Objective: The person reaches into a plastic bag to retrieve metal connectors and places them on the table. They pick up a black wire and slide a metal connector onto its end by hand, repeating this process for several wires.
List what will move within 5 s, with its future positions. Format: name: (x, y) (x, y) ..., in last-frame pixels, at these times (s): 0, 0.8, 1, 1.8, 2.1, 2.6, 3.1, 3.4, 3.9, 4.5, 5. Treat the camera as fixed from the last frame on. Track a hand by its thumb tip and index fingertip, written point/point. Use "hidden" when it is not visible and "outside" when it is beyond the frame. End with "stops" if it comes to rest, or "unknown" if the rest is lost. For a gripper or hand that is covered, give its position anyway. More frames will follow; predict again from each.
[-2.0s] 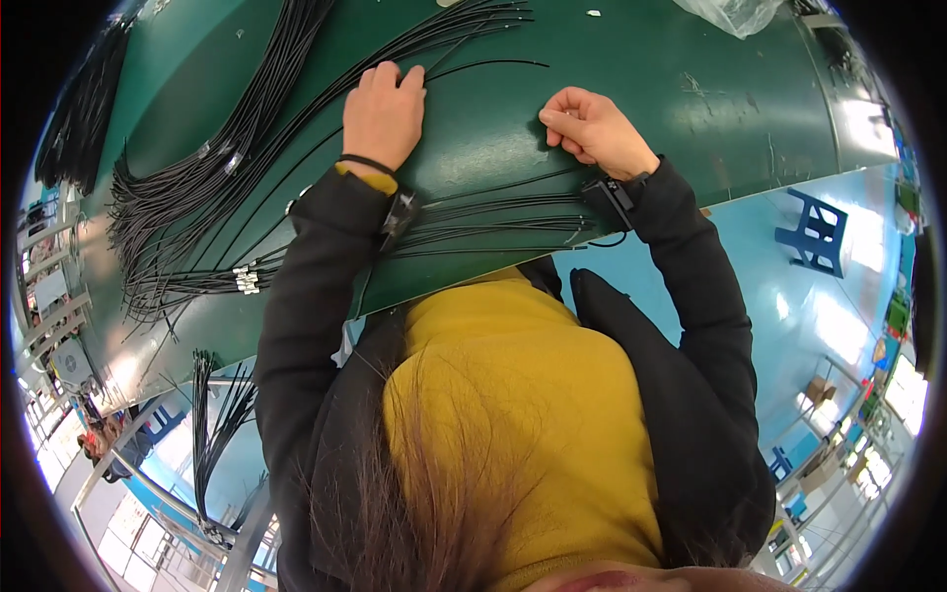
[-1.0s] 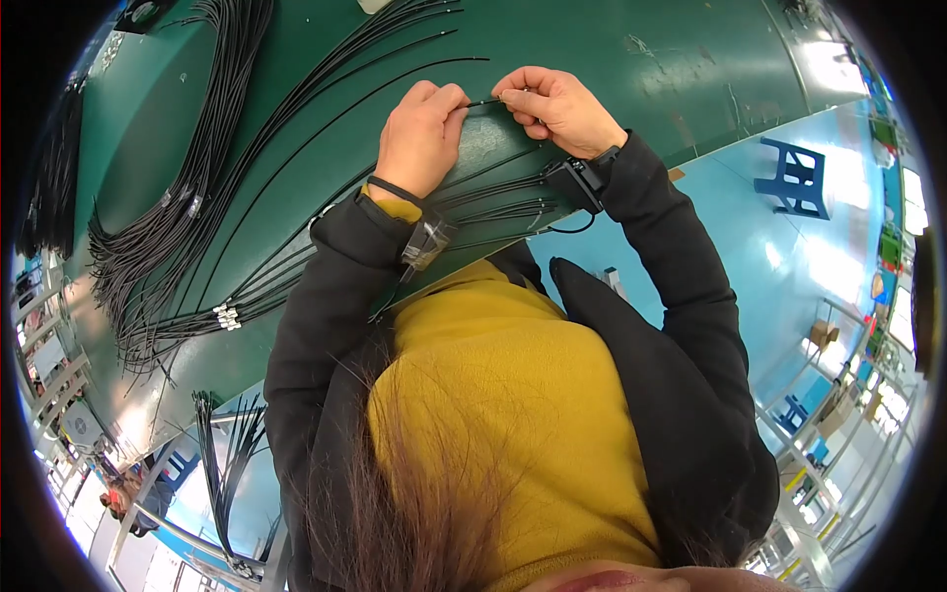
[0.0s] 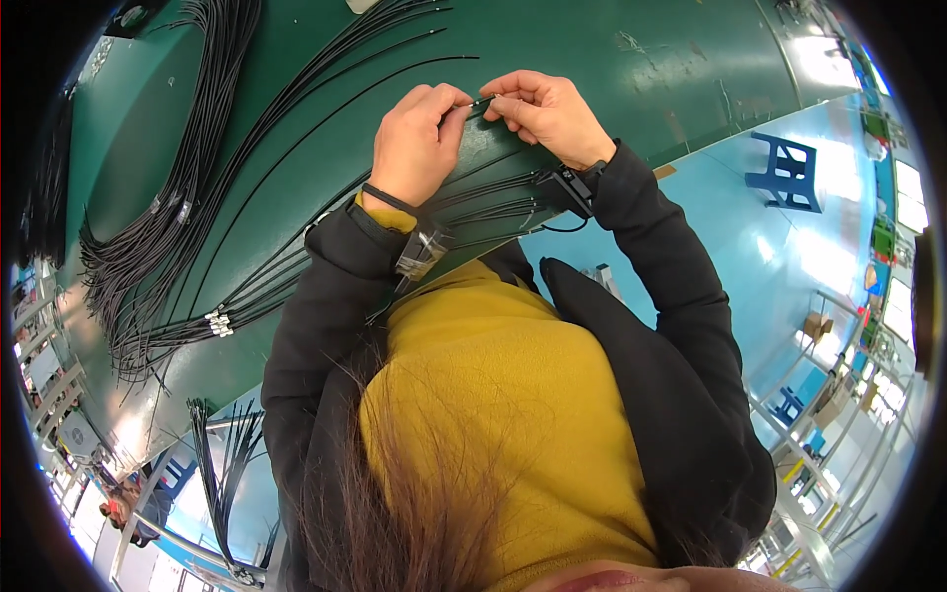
black wire: (337, 195) (342, 190) (336, 202) (349, 226) hidden hidden hidden hidden hidden hidden hidden
black wire: (300, 139) (300, 139) (300, 139) (300, 139) (311, 127) (302, 174) (311, 177) (315, 193) (313, 196) (313, 193) (306, 190)
small metal connector: (472, 107) (487, 103) (469, 118) (228, 311) hidden hidden hidden hidden hidden hidden hidden
small metal connector: outside outside outside outside outside (514, 44) (502, 73) (489, 83) (472, 86) (468, 83) (473, 100)
left hand: (464, 109)/(465, 104) (478, 111)/(477, 101) (454, 120)/(454, 114) (218, 296)/(216, 293) (319, 146)/(316, 137) (442, 75)/(437, 69) (453, 91)/(451, 87) (455, 97)/(457, 91) (460, 93)/(461, 85) (459, 89)/(460, 82) (460, 106)/(458, 96)
right hand: (496, 99)/(482, 93) (493, 93)/(492, 109) (496, 96)/(499, 110) (543, 148)/(554, 147) outside (511, 36)/(509, 40) (509, 60)/(503, 72) (492, 67)/(494, 86) (502, 57)/(487, 71) (502, 63)/(488, 77) (488, 83)/(491, 98)

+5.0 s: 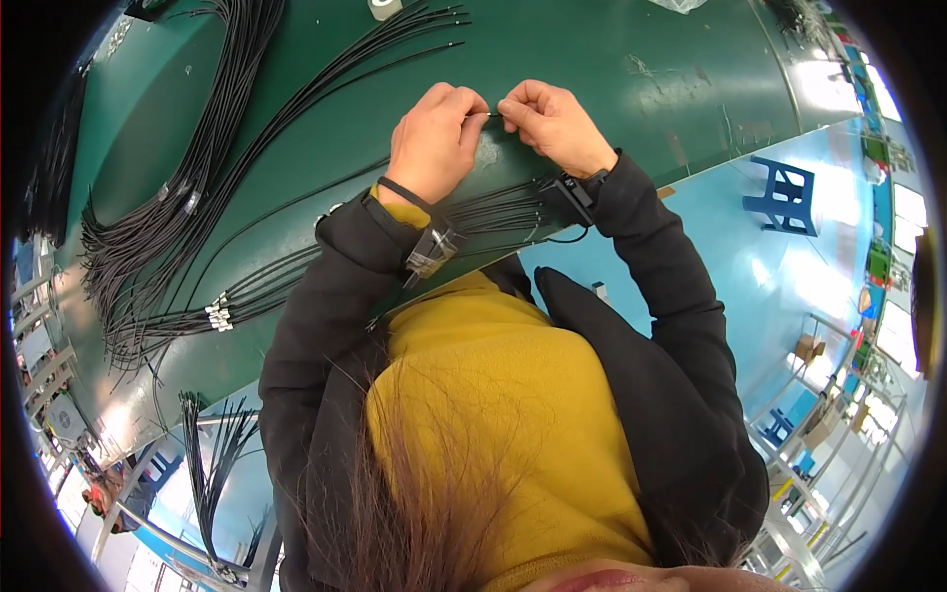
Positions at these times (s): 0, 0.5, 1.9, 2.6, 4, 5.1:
black wire: (320, 189) (312, 197) (369, 223) hidden hidden hidden
black wire: hidden hidden hidden hidden (283, 157) (324, 161)
handful of metal connectors: hidden hidden hidden outside outside (537, 103)
left hand: (476, 119)/(474, 109) (452, 151)/(453, 149) (253, 232)/(246, 222) outside (274, 176)/(271, 164) (431, 105)/(436, 91)
right hand: (504, 99)/(505, 113) (496, 112)/(502, 128) outside/(523, 6) outside outside (522, 67)/(510, 82)

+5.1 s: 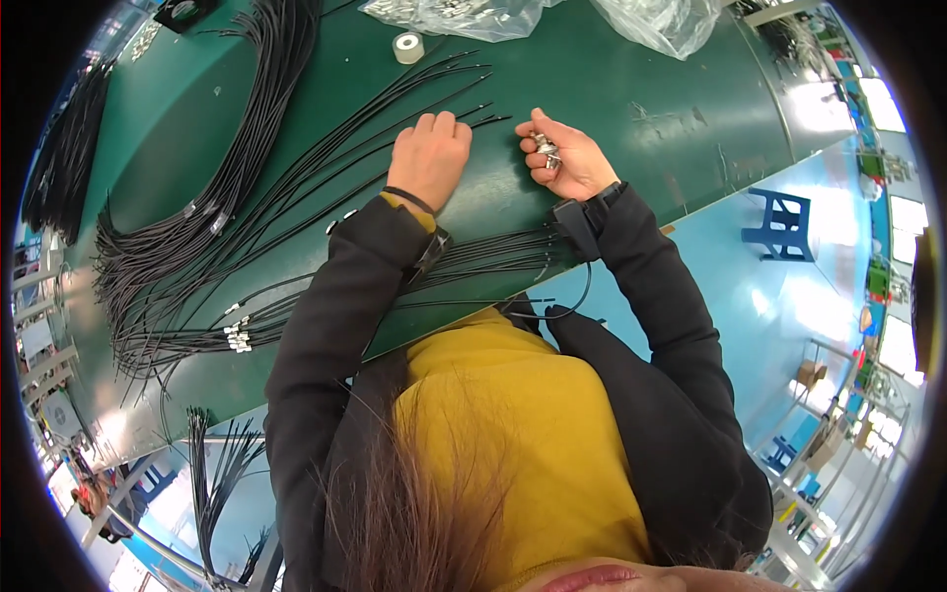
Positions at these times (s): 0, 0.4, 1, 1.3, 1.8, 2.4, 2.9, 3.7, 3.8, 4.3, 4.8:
black wire: (348, 197) (350, 218) (354, 224) (354, 225) (353, 226) (356, 227) stops
handful of metal connectors: (546, 149) (550, 157) (547, 157) (546, 159) (555, 168) (549, 148) (551, 143) (549, 139) (543, 143) (550, 162) (551, 159)
small metal connector: hidden (530, 131) (530, 133) (528, 133) (522, 132) (520, 153) (517, 151) (514, 149) (509, 155) (500, 137) (493, 138)
left hand: (449, 149)/(454, 136) (475, 154)/(475, 150) (482, 150)/(479, 146) (479, 147)/(476, 144) (479, 148)/(477, 144) (478, 160)/(482, 152) (470, 166)/(479, 160) (471, 164)/(481, 157) (472, 165)/(483, 156) (490, 145)/(490, 134) (487, 146)/(487, 141)
right hand: (534, 116)/(522, 129) (538, 130)/(528, 129) (538, 128)/(526, 122) (536, 129)/(525, 127) (527, 134)/(523, 138) (524, 158)/(525, 152) (526, 146)/(518, 153) (520, 137)/(524, 147) (513, 142)/(518, 151) (528, 130)/(511, 130) (535, 126)/(527, 126)

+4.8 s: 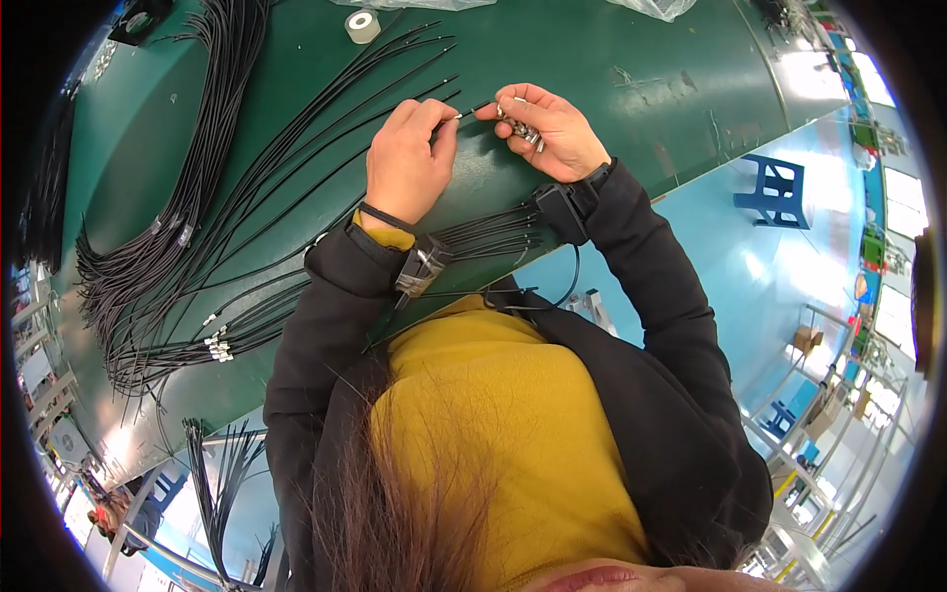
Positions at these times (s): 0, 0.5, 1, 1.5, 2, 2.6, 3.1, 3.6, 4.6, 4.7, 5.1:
black wire: (329, 223) (328, 223) (329, 225) (333, 214) (316, 224) (313, 260) (434, 212) stops
black wire: (308, 192) (308, 192) (308, 192) (308, 192) (308, 192) (308, 192) (308, 192) (308, 201) (309, 216) stops
handful of metal connectors: (525, 133) (527, 135) (529, 139) (522, 152) (531, 153) hidden hidden (535, 141) (513, 136) (507, 144) (516, 142)
small metal connector: (459, 115) (462, 117) (462, 119) (482, 126) (452, 140) (216, 307) hidden hidden hidden hidden hidden
small metal connector: hidden hidden hidden hidden hidden hidden hidden (513, 125) (495, 120) (482, 119) (486, 111)
left hand: (453, 125)/(452, 119) (453, 125)/(453, 117) (451, 128)/(454, 120) (466, 135)/(468, 128) (442, 148)/(443, 141) (213, 301)/(212, 296) (229, 277)/(224, 270) (421, 130)/(418, 124) (435, 137)/(434, 131) stops
right hand: (505, 99)/(497, 99) (505, 92)/(500, 97) (501, 98)/(502, 103) (490, 109)/(492, 124) (501, 116)/(503, 125) (523, 160)/(538, 170) (544, 174)/(552, 186) (519, 115)/(503, 114) (502, 108)/(482, 104) (495, 113)/(474, 111) (494, 106)/(483, 111)

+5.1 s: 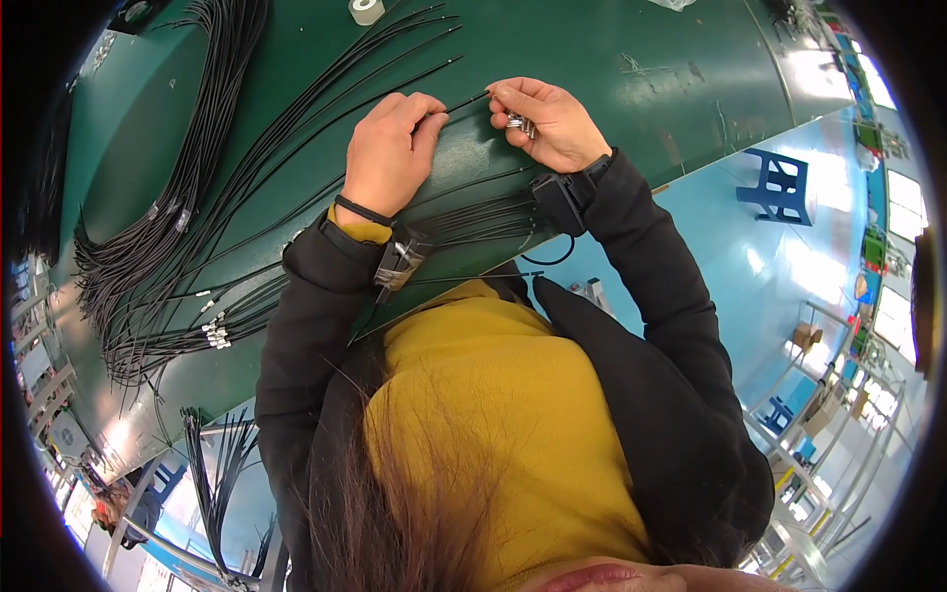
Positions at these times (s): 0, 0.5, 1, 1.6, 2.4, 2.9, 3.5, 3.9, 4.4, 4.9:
black wire: (308, 203) (308, 201) (308, 203) (313, 218) (314, 223) (315, 225) stops
handful of metal connectors: (521, 124) (506, 110) (505, 118) (504, 115) (518, 127) (519, 134) (512, 128) (516, 123) (506, 121) (515, 129)
small metal connector: (491, 93) hidden hidden (469, 124) (454, 112) (453, 112) (446, 110) (450, 113) stops
left hand: (437, 118)/(436, 109) (440, 124)/(443, 116) (438, 136)/(442, 130) (461, 128)/(464, 121) (449, 118)/(445, 114) (449, 122)/(443, 116) (443, 118)/(438, 113) (445, 121)/(439, 118) stops
right hand: (499, 88)/(488, 93) (476, 125)/(485, 118) (488, 135)/(497, 124) (477, 127)/(482, 134) (500, 95)/(479, 103) (492, 103)/(477, 103) (488, 98)/(469, 95) (494, 91)/(486, 90) (491, 87)/(481, 92) (486, 91)/(485, 98)

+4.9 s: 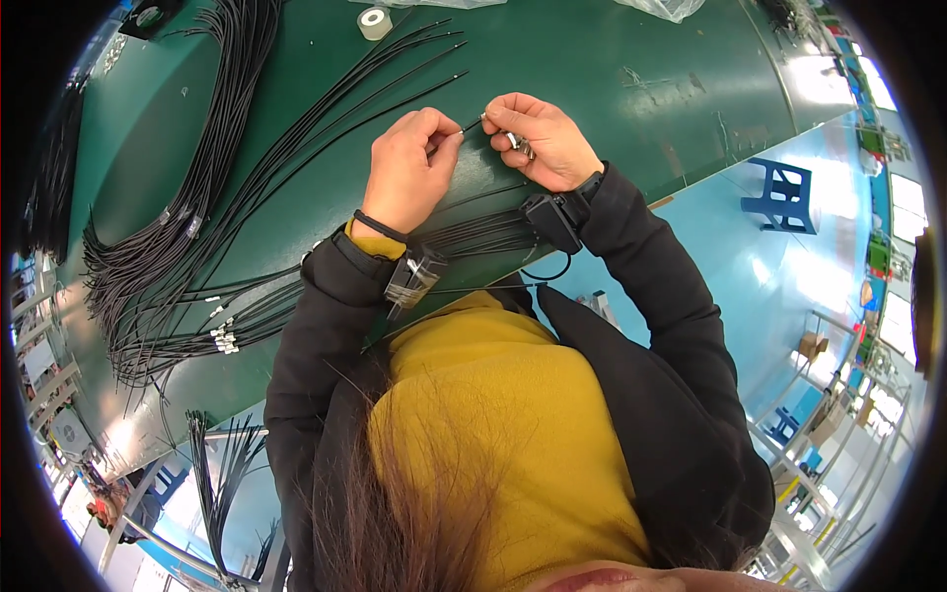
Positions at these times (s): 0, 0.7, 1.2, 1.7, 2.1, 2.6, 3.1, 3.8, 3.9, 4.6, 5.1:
black wire: (324, 241) (336, 226) (334, 237) (337, 247) (313, 224) (339, 229) (417, 222) stops
black wire: (317, 154) (317, 154) (317, 154) (317, 154) (317, 154) (317, 154) (268, 202) (303, 177) (305, 177) (319, 172) (321, 168)
handful of metal connectors: (519, 144) (510, 122) (525, 155) hidden hidden hidden hidden (529, 130) (530, 127) (535, 129) hidden
small metal connector: (462, 132) (472, 130) (478, 132) (444, 150) (418, 166) (214, 299) hidden hidden hidden hidden hidden
small metal connector: hidden hidden hidden hidden hidden hidden hidden (506, 112) (506, 110) (502, 102) (480, 115)
left hand: (456, 136)/(452, 133) (462, 139)/(464, 132) (465, 144)/(460, 135) (454, 161)/(451, 155) (416, 173)/(402, 173) (219, 298)/(212, 291) (247, 242)/(240, 236) (408, 153)/(410, 124) (433, 151)/(437, 124) (471, 126)/(471, 110) (478, 123)/(479, 110)
right hand: (492, 107)/(490, 114) (476, 120)/(480, 128) (488, 117)/(493, 128) (481, 113)/(484, 128) (503, 93)/(504, 110) (520, 134)/(532, 144) (538, 120)/(540, 134) (507, 96)/(493, 101) (507, 94)/(496, 98) (510, 92)/(499, 98) (484, 106)/(476, 113)

